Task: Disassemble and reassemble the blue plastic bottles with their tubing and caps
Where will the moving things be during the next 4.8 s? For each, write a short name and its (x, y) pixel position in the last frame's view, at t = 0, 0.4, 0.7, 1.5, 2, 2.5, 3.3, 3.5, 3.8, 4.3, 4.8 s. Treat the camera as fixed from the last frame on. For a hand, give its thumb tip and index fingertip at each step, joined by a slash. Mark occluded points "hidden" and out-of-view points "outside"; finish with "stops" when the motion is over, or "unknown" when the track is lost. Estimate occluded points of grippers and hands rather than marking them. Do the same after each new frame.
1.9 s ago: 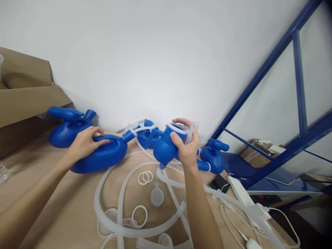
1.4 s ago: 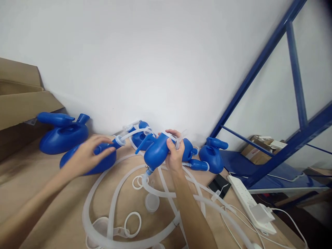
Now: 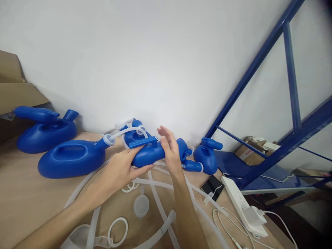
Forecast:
translucent corrugated hose: (189, 190) (188, 192) (190, 197) (190, 196) (191, 198) (175, 192) (175, 192) (175, 193) stops
left hand: (150, 164)/(148, 144) (152, 166)/(150, 146) (152, 166)/(150, 146) (151, 166)/(150, 146) (152, 166)/(148, 147) (151, 165)/(146, 147) (150, 167)/(148, 151) (150, 167)/(148, 150) (150, 167)/(148, 149) (149, 167)/(149, 148) (150, 163)/(143, 144)
right hand: (163, 136)/(158, 128) (162, 145)/(156, 140) (157, 143)/(160, 147) (153, 144)/(160, 138) (159, 142)/(157, 137) (166, 143)/(156, 137) (162, 146)/(155, 144) (163, 147)/(157, 147) (163, 145)/(158, 145) (161, 149)/(156, 147) (157, 148)/(150, 141)

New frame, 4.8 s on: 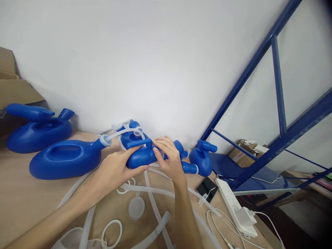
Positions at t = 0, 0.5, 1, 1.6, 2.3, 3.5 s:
blue funnel receiver with hook: (144, 157) (144, 156) (145, 154) (143, 153) (143, 155) (61, 117)
translucent corrugated hose: (169, 194) (165, 197) (165, 196) (167, 192) (165, 194) (156, 175)
left hand: (147, 164)/(141, 145) (144, 161)/(135, 150) (143, 154)/(140, 149) (142, 155)/(135, 145) (143, 154)/(138, 149) (58, 114)/(55, 120)
right hand: (155, 149)/(148, 142) (154, 152)/(159, 134) (152, 152)/(157, 138) (155, 141)/(149, 141) (161, 144)/(150, 139) (87, 188)/(91, 165)

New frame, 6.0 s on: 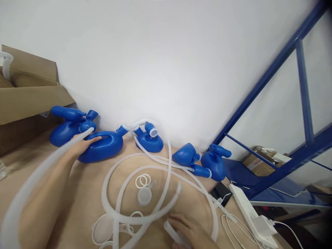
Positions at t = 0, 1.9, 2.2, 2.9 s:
blue funnel receiver with hook: (88, 128) hidden (92, 105) (115, 125)
translucent corrugated hose: (23, 197) (120, 222) (115, 220) (55, 216)
right hand: (171, 244)/(164, 223) (214, 147)/(218, 150) (192, 148)/(190, 147) (163, 159)/(165, 153)

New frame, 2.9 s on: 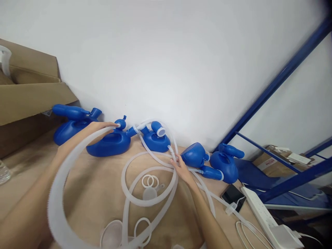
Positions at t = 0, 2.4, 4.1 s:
blue funnel receiver with hook: (120, 124) hidden (110, 120)
translucent corrugated hose: (60, 225) (132, 202) (98, 192)
right hand: (170, 160)/(173, 154) (192, 150)/(191, 147) (103, 145)/(105, 135)

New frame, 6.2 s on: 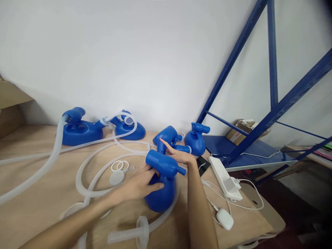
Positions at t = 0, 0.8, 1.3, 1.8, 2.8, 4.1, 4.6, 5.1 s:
blue plastic bottle with handle: (161, 190) (150, 185) (153, 184) (149, 185) (155, 174) (155, 177) (153, 178) (149, 181)
blue funnel receiver with hook: (163, 164) (158, 169) (161, 169) (161, 171) (169, 160) (170, 163) (168, 162) (165, 166)
white gasket ring: (117, 165) (116, 163) (115, 162) (135, 143) (135, 151) hidden (134, 163) (127, 162)
right hand: (163, 159)/(159, 140) (174, 162)/(162, 137) (175, 162)/(169, 146) (171, 156)/(158, 154) (171, 141)/(164, 145) (169, 144)/(163, 148) (169, 143)/(164, 147) (173, 164)/(166, 149)

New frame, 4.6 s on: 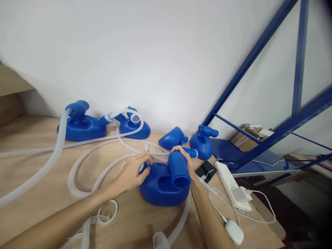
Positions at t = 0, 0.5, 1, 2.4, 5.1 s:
blue plastic bottle with handle: (163, 187) (161, 189) (157, 190) stops
blue funnel receiver with hook: (179, 169) (176, 173) (170, 175) (151, 146) (166, 148)
white gasket ring: (142, 167) (133, 164) stops
white gasket ring: (126, 167) (126, 167) hidden (130, 142) (158, 139)
left hand: (147, 168)/(151, 167) (134, 158)/(137, 160) (129, 172)/(134, 168) (132, 151)/(139, 132) (112, 172)/(124, 165)
right hand: (180, 148)/(173, 151) (187, 173)/(176, 153) (165, 183)/(175, 159) (153, 155)/(152, 142) (165, 151)/(167, 152)

